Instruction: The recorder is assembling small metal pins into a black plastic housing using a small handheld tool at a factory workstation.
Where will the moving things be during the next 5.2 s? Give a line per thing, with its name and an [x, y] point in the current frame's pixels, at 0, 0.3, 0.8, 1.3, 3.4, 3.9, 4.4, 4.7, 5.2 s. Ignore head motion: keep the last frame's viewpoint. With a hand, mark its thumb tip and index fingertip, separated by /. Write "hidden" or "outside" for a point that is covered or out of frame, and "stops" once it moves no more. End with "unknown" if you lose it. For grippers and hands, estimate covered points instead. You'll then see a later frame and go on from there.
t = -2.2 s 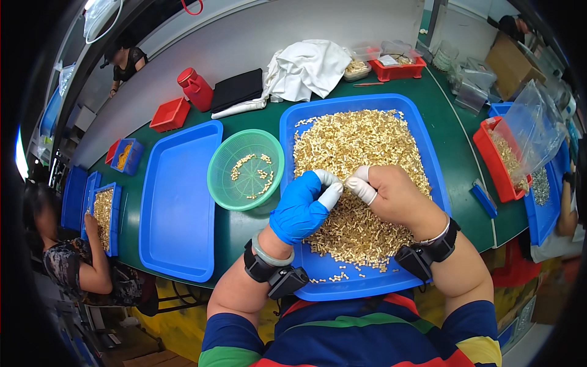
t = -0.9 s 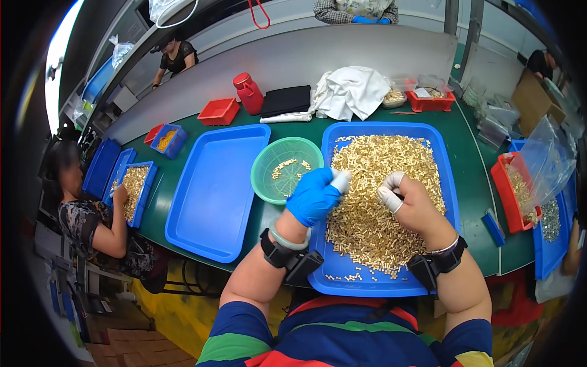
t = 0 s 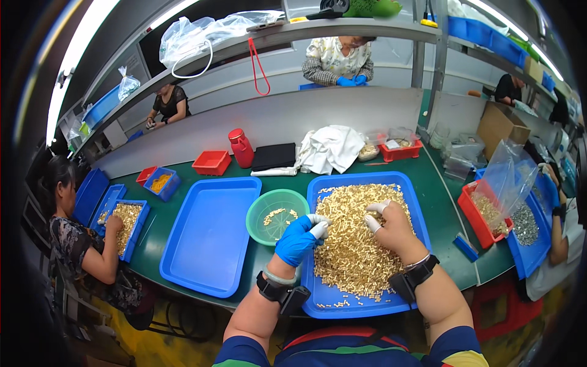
black earbud charging case: hidden [331, 6] [331, 6] [334, 9] [366, 232] stops
left hand: [324, 224]/[329, 223] [333, 230]/[339, 229] [323, 235]/[330, 234] [324, 240]/[331, 240] unknown
right hand: [370, 218]/[371, 211] [374, 214]/[374, 207] [385, 78]/[385, 79] [345, 4]/[359, 9] [380, 222]/[382, 217] stops

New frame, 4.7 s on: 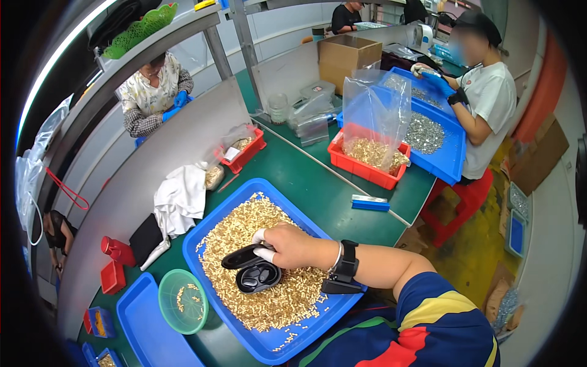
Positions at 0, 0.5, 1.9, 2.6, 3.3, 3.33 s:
black earbud charging case: [255, 270] [250, 270] [249, 280] [247, 281] [241, 287] [240, 286]
black wireless earbud: hidden [232, 346] [253, 289] stops
left hand: outside [233, 361]/[228, 345] [253, 297]/[249, 268] [254, 299]/[242, 271] [253, 305]/[235, 276] [253, 305]/[235, 277]
right hand: [260, 252]/[260, 246] [261, 250]/[257, 242] [265, 254]/[262, 248] [264, 250]/[258, 234] [279, 281]/[265, 271] [278, 280]/[265, 271]

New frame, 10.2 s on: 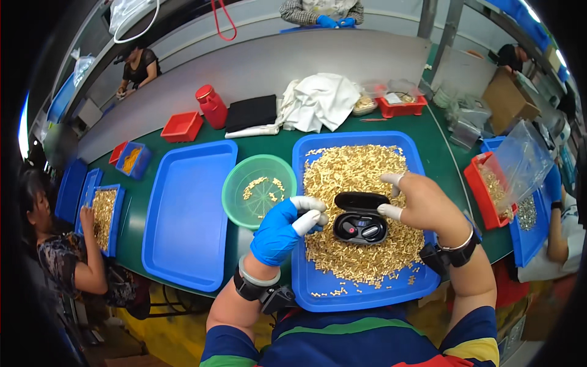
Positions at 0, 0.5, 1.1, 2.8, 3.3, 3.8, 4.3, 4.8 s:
black earbud charging case: [360, 220] [363, 208] [430, 145] outside hidden hidden hidden hidden
black wireless earbud: [349, 228] [351, 217] [418, 150] hidden hidden hidden hidden hidden
left hand: [313, 216]/[319, 209] [307, 219]/[313, 212] [313, 224]/[318, 219] [314, 224]/[319, 221] [320, 221]/[325, 216] [317, 222]/[323, 217] [334, 224]/[338, 211] [350, 218]/[350, 210]
right hand: [390, 207]/[387, 182] [388, 197]/[387, 186] [453, 132]/[453, 129] unknown

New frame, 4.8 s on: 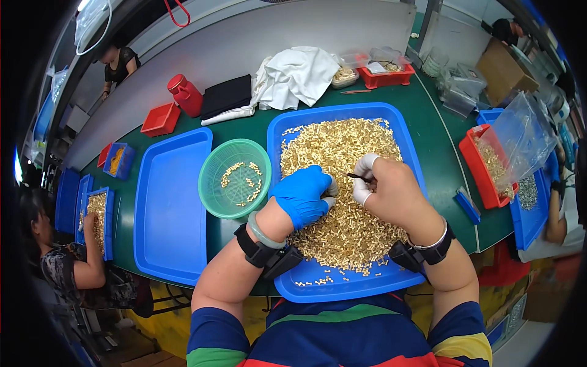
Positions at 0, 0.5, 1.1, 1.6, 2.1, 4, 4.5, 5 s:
thin black hand tool: [360, 177] [351, 186] [344, 205] [338, 206] [340, 207] [347, 197] stops
small gold metal part: hidden [331, 188] [324, 205] stops
left hand: [332, 200]/[331, 192] [322, 200]/[321, 196] [318, 214]/[312, 195] [315, 217]/[315, 193] [319, 219]/[315, 196] [321, 209]/[320, 192] stops
right hand: [362, 183]/[359, 174] [347, 194]/[340, 180] [344, 211]/[336, 201] stops

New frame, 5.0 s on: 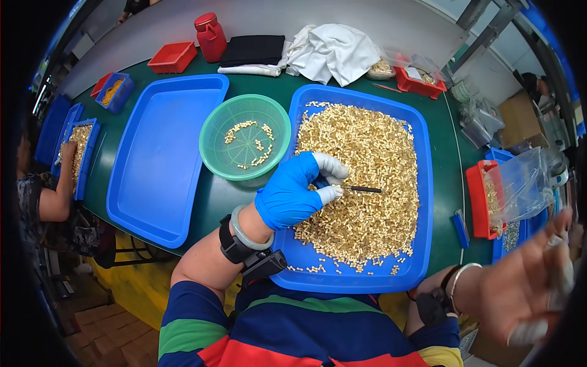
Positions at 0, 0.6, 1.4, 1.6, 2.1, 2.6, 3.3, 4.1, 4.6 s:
left hand: [339, 193]/[345, 174] [340, 188]/[341, 172] [336, 191]/[339, 180] [339, 187]/[341, 176] [338, 187]/[340, 176] [340, 191]/[341, 178] [341, 187]/[340, 176] [335, 178]/[335, 174] [335, 177]/[334, 174]

